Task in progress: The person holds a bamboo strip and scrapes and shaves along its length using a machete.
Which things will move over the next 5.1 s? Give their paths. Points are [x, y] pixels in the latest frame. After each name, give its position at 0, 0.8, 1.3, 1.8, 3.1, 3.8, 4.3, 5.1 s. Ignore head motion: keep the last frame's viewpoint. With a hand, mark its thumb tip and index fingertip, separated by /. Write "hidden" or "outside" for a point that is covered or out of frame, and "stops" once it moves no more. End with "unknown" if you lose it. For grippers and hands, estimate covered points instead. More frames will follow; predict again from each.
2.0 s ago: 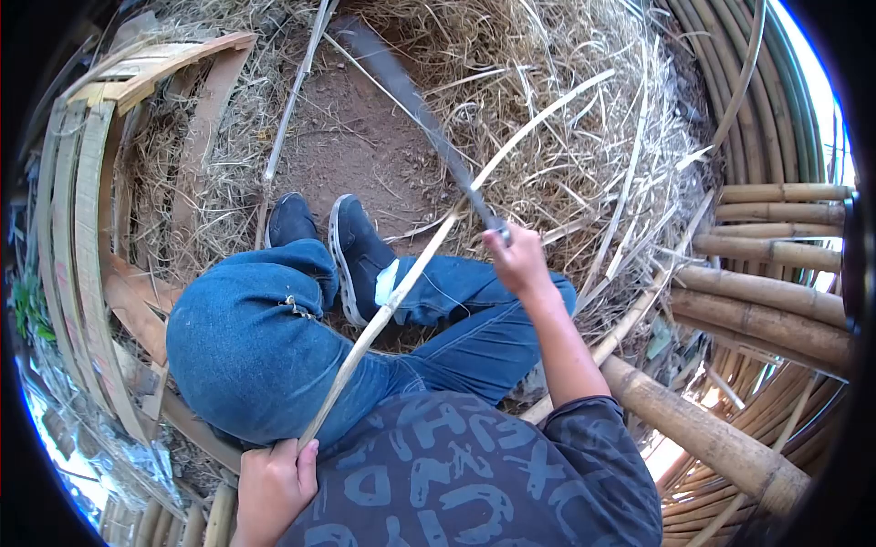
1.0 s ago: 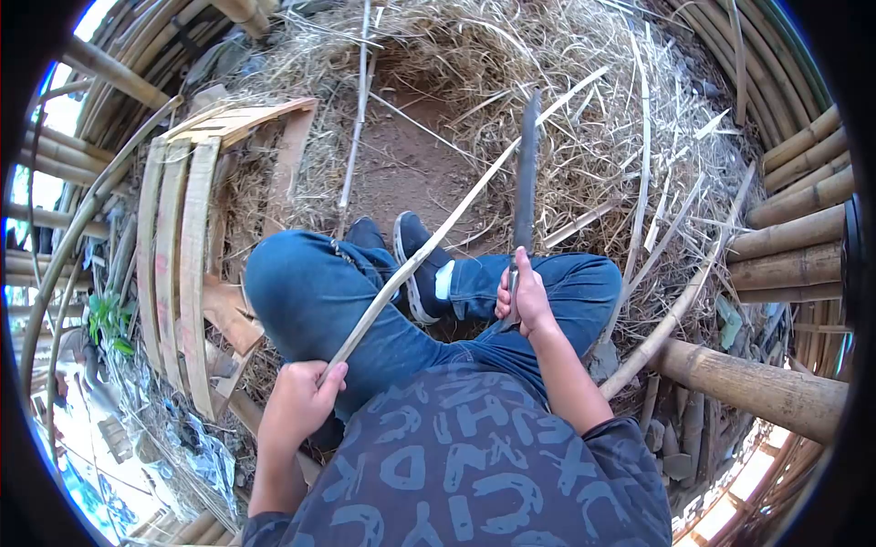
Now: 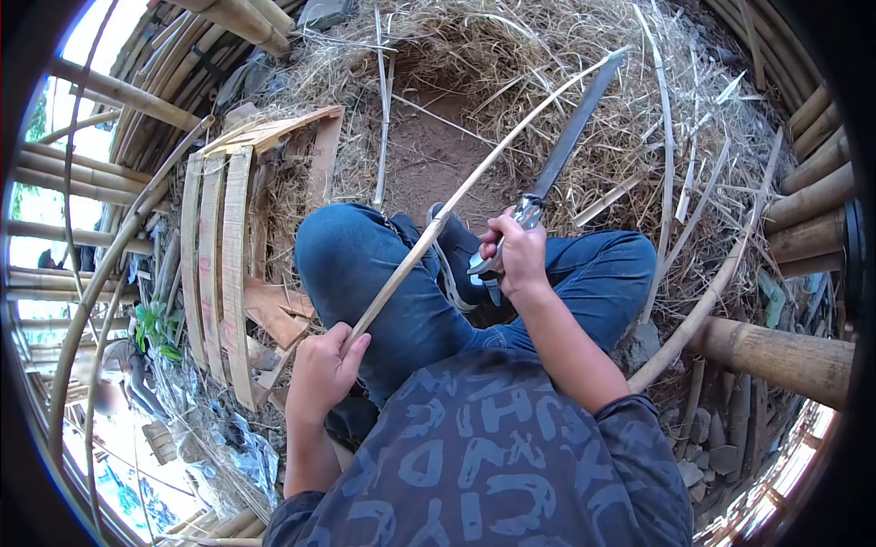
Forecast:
machete with a long dark blade: [547, 175] [542, 174] [563, 158] [395, 138] [400, 162] [444, 126] [451, 117] [464, 115]
long thin bamboo strip: [452, 202] [433, 213] [422, 200] [420, 195] [424, 189] [428, 196] [425, 195] [430, 190]
right hand: [492, 218]/[501, 221] [508, 247]/[506, 241] [519, 237]/[529, 246] [463, 225]/[478, 237] [465, 216]/[486, 224] [490, 173]/[515, 191] [496, 170]/[516, 186] [513, 177]/[534, 186]

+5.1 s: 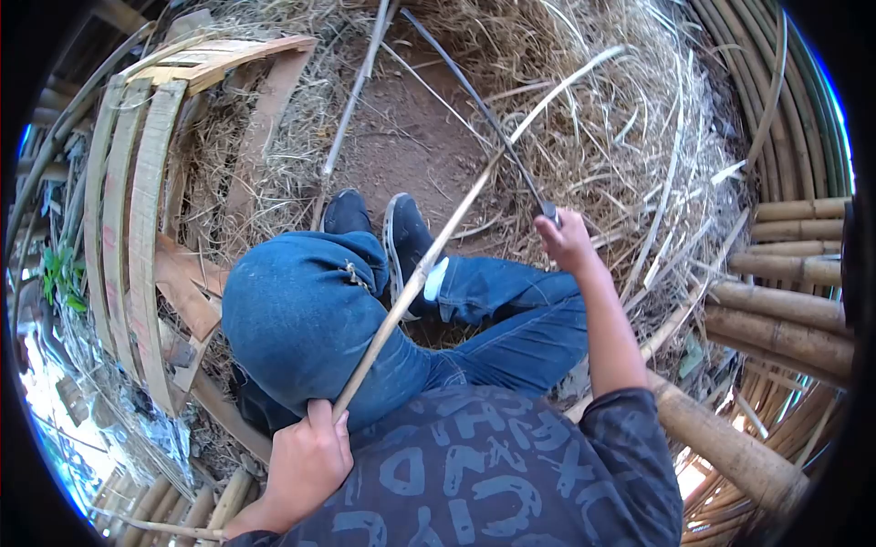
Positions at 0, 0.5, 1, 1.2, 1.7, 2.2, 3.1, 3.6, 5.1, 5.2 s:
machete with a long dark blade: [490, 118] [561, 130] [557, 117] [591, 137] [550, 264] [563, 267] [583, 272] [620, 276] [495, 110] [456, 139]
long thin bamboo strip: [445, 235] [456, 220] [448, 225] [458, 234] [592, 441] [592, 441] [511, 307] [482, 297] [441, 216] [443, 215]
left hand: [343, 420]/[326, 416] [344, 422]/[323, 418] [343, 424]/[323, 420] [348, 423]/[326, 418] outside unknown
right hand: [527, 221]/[540, 232] [566, 178]/[572, 205] [573, 177]/[583, 205] [598, 198]/[585, 229] [537, 322]/[539, 337] unknown

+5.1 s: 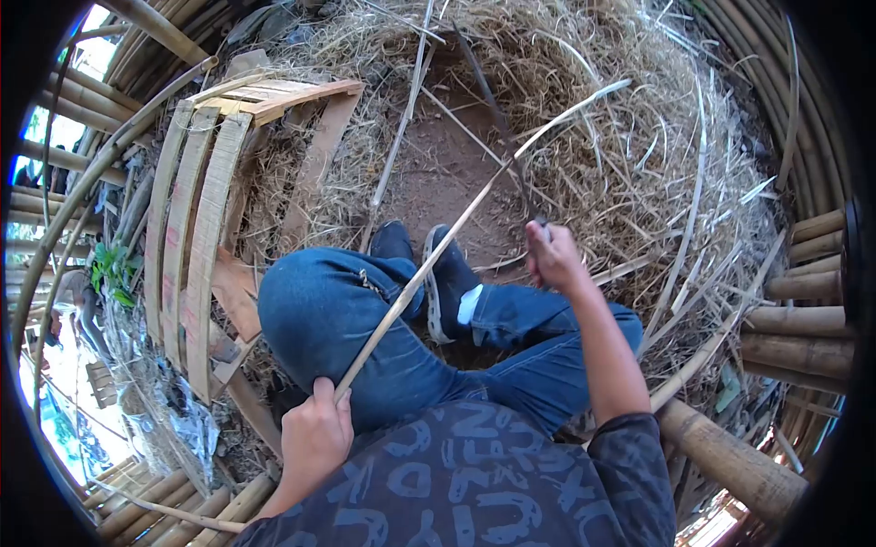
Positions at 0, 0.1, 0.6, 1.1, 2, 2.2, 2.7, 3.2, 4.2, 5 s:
machete with a long dark blade: [508, 144] [473, 169] [528, 144] [429, 181] [478, 168] [501, 247] [434, 191] [463, 173] [552, 338] [476, 260]
long thin bamboo strip: [454, 230] [457, 229] [451, 232] [442, 237] [438, 232] [456, 233] [484, 208] [511, 221] [580, 257] [563, 291]
left hand: [346, 395]/[329, 398] [347, 395]/[331, 397] [344, 395]/[327, 396] [346, 396]/[327, 396] [345, 391]/[326, 399] [348, 389]/[331, 396] [351, 387]/[334, 395] [374, 380]/[356, 386] [378, 418]/[367, 424] [402, 434]/[388, 436]
right hand: [520, 229]/[528, 257] [492, 242]/[502, 268] [534, 225]/[544, 248] [461, 288]/[462, 311] [504, 243]/[517, 266] [483, 261]/[498, 279] [482, 266]/[489, 291] [503, 274]/[523, 293] [552, 352]/[558, 350] [524, 338]/[538, 344]

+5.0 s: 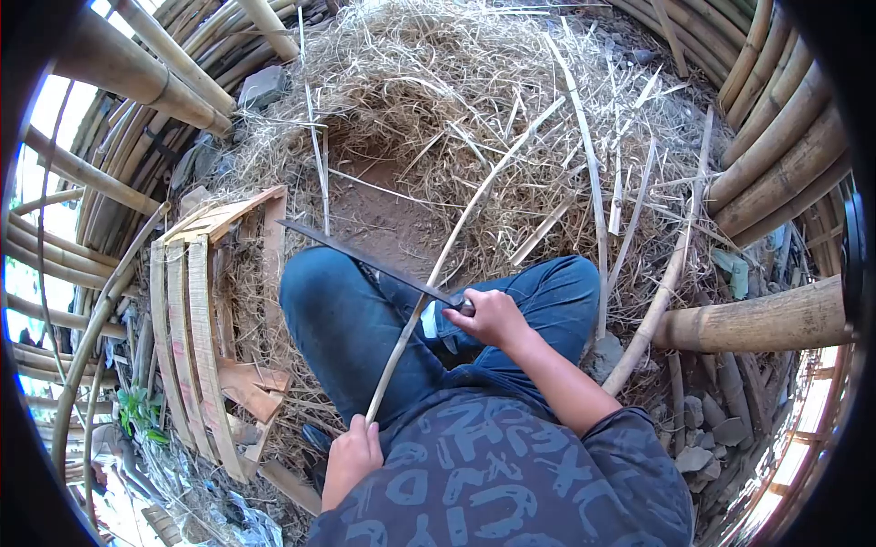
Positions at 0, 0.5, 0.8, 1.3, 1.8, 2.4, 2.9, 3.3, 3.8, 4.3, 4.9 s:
machete with a long dark blade: [379, 267] [420, 259] [456, 259] [395, 220] [384, 224] [399, 217] [412, 203] [425, 205] [421, 194] [420, 194] [434, 226]
long thin bamboo strip: [445, 254] [454, 262] [417, 259] [418, 263] [420, 261] [429, 254] [439, 242] [437, 238] [439, 241] [439, 245] [451, 238]
left hand: [376, 425]/[368, 432] [379, 413]/[369, 421] [357, 383]/[347, 393] [361, 379]/[350, 390] [361, 379]/[350, 391] [362, 381]/[349, 390] [365, 381]/[353, 390] [367, 379]/[354, 390] [361, 383]/[351, 394] [357, 389]/[345, 399] [361, 384]/[349, 387]
right hand: [445, 310]/[471, 314] [458, 308]/[484, 315] [467, 281]/[495, 286] [453, 271]/[479, 276] [446, 269]/[470, 275] [458, 263]/[484, 264] [463, 246]/[486, 255] [483, 241]/[503, 241] [469, 246]/[493, 249] [469, 241]/[496, 240] [485, 250]/[511, 246]

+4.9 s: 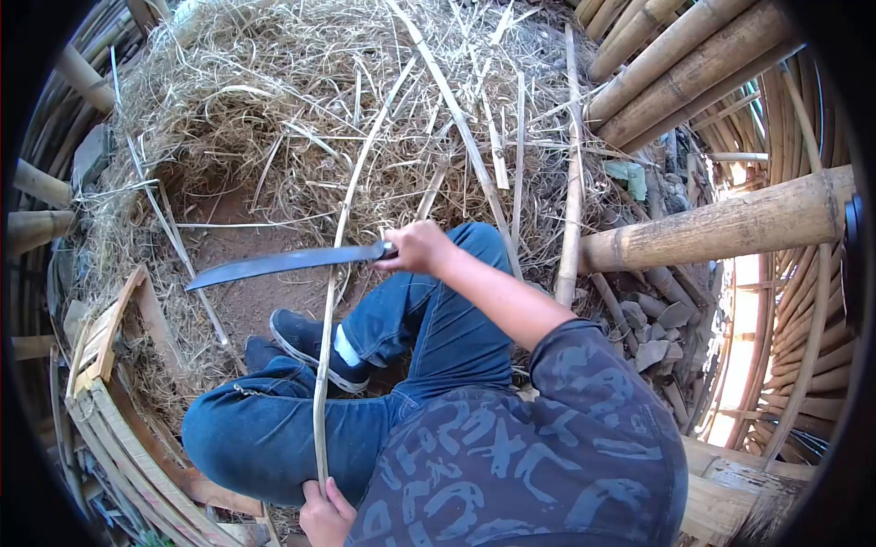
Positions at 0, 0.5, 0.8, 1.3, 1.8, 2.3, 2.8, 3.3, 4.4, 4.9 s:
machete with a long dark blade: [308, 258] [308, 244] [346, 189] [352, 194] [346, 154] [410, 152] [269, 269] [275, 282] [266, 318] [252, 344]
long thin bamboo strip: [334, 273] [327, 283] [332, 276] [331, 277] [329, 283] [328, 277] [321, 277] [328, 299] [323, 350] [322, 345]
left hand: [331, 479]/[320, 481] [328, 482]/[324, 496] [329, 480]/[326, 493] [329, 479]/[326, 493] [328, 483]/[325, 497] [327, 486]/[326, 500] [327, 481]/[327, 497] [327, 483]/[328, 501] [311, 483]/[301, 514] [309, 480]/[302, 514]
right hand: [374, 264]/[400, 245] [378, 254]/[399, 236] [381, 231]/[404, 236] [376, 228]/[402, 237] [385, 206]/[409, 214] [410, 183]/[431, 200] [344, 323]/[370, 318] [370, 346]/[376, 338] [346, 367]/[373, 366] [354, 370]/[377, 357]

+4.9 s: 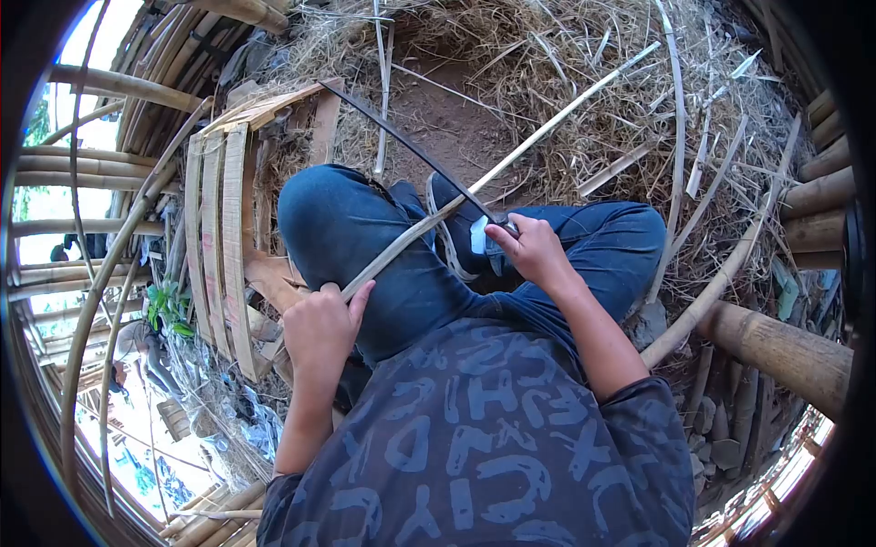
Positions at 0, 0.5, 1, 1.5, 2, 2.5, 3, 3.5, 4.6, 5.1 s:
machete with a long dark blade: [418, 152] [563, 183] [413, 144] [483, 138] [460, 130] [433, 134] [463, 134] [449, 165] [416, 165] [499, 116]
long thin bamboo strip: [478, 186] [475, 184] [479, 177] [480, 174] [492, 168] [493, 166] [494, 168] [481, 171] [470, 182] [488, 171]
right hand: [486, 228]/[509, 239] [555, 209]/[569, 231] [470, 219]/[490, 233] [533, 207]/[556, 222] [498, 201]/[512, 230] [491, 195]/[513, 214] [497, 194]/[516, 220] [515, 220]/[539, 230] [482, 223]/[510, 234] [532, 191]/[546, 218]

